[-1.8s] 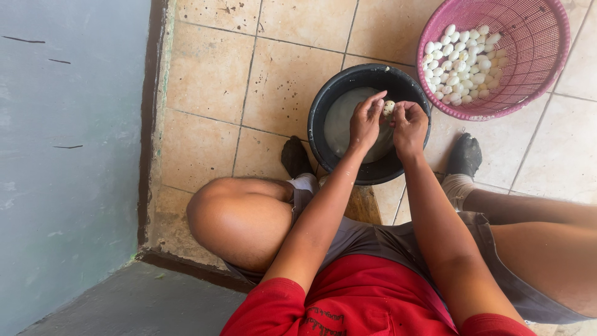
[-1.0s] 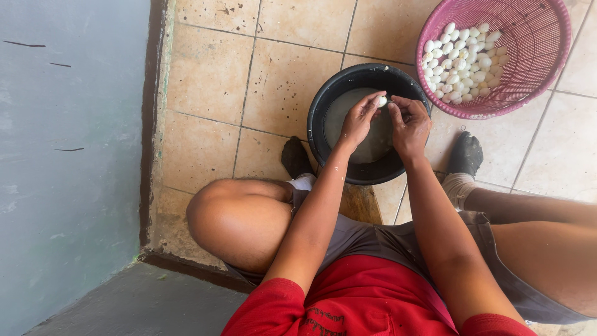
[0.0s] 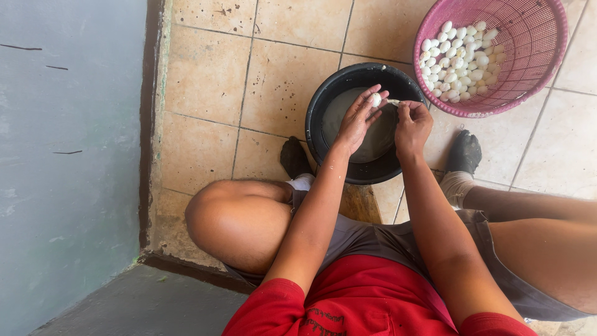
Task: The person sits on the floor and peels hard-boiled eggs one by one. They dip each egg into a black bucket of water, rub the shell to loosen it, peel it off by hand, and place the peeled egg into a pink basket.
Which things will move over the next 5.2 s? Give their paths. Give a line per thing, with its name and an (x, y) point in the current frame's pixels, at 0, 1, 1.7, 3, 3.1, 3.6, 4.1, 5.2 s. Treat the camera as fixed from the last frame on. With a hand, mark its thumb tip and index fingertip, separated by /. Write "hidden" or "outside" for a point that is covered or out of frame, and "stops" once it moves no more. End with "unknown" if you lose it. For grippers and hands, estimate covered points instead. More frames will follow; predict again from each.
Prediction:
small boiled egg: (375, 99) (382, 99) (366, 100) hidden hidden (395, 105) hidden hidden
eggshell piece: (394, 103) (392, 101) (393, 115) (362, 114) (362, 114) (362, 114) (362, 114) hidden
left hand: (370, 96)/(378, 86) (376, 96)/(387, 91) (362, 94)/(368, 91) (344, 127)/(344, 128) (343, 124)/(346, 128) (395, 93)/(403, 90) (354, 132)/(347, 119) (354, 162)/(356, 144)
right hand: (404, 103)/(401, 107) (401, 102)/(396, 104) (405, 111)/(401, 117) (361, 154)/(365, 140) (360, 156)/(363, 142) (362, 161)/(371, 151) (373, 160)/(374, 157) (359, 159)/(358, 149)

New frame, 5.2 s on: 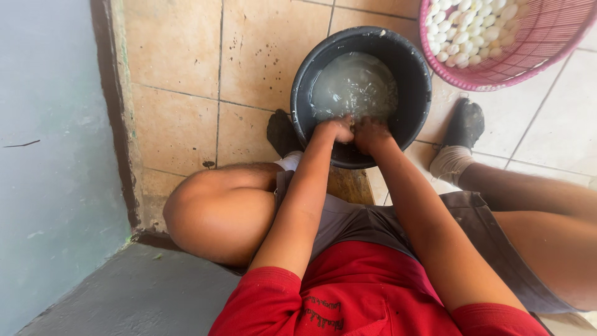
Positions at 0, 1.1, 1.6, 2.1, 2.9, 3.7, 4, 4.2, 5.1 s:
small boiled egg: hidden hidden hidden hidden (376, 103) (376, 94) (379, 101) (380, 98) (371, 86)
left hand: (350, 136)/(352, 115) (342, 125)/(343, 107) (376, 103)/(378, 111) (373, 104)/(377, 102) (376, 104)/(380, 99) (376, 97)/(379, 92) (377, 100)/(382, 96) (374, 97)/(383, 91) (366, 88)/(375, 78)
right hand: (356, 134)/(354, 122) (366, 151)/(361, 147) (379, 106)/(384, 104) (372, 115)/(379, 105) (382, 110)/(384, 101) (385, 101)/(389, 99) (388, 100)/(390, 100) (390, 97)/(389, 99) (401, 92)/(401, 94)

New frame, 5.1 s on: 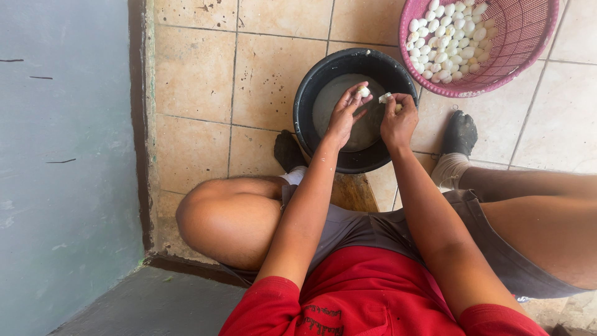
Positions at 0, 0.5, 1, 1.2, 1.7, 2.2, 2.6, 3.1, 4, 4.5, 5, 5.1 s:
small boiled egg: (364, 91) (373, 92) (368, 89) (366, 88) (374, 92) (374, 92) (373, 99) hidden hidden hidden (416, 71) (442, 58)
eggshell piece: hidden hidden hidden hidden hidden (384, 92) (386, 91) (366, 105) (375, 102) stops
left hand: (359, 93)/(367, 85) (369, 97)/(372, 86) (366, 90)/(373, 84) (364, 90)/(369, 82) (373, 93)/(377, 88) (375, 91)/(382, 86) (365, 97)/(379, 91) (346, 144)/(348, 136) (354, 118)/(354, 130) (343, 110)/(349, 120) (389, 72)/(393, 59) (393, 73)/(398, 60)
right hand: (391, 95)/(392, 96) (381, 94)/(382, 97) (383, 92)/(380, 95) (388, 93)/(389, 90) (379, 98)/(383, 94) (387, 92)/(385, 95) (390, 93)/(389, 96) (374, 107)/(376, 108) (364, 122)/(366, 119) (362, 118)/(367, 126) (353, 143)/(358, 137) (355, 146)/(359, 141)

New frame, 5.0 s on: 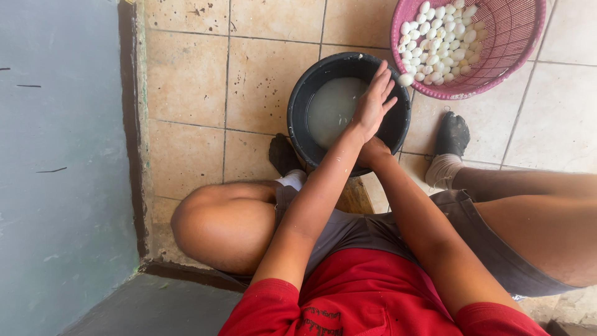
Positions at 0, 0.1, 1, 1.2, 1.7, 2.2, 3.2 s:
small boiled egg: (406, 80) (429, 67) hidden hidden hidden hidden hidden
small boiled egg: hidden hidden hidden hidden hidden (364, 117) (365, 104)
left hand: (380, 81)/(384, 69) (384, 82)/(388, 70) (361, 117)/(362, 115) (358, 118)/(360, 119) (363, 116)/(360, 122) (364, 115)/(367, 122) (364, 105)/(367, 99)
right hand: (346, 150)/(352, 144) (349, 153)/(352, 149) (352, 156)/(359, 152) (357, 134)/(359, 123) (363, 125)/(363, 111) (361, 124)/(368, 118) (372, 105)/(375, 103)

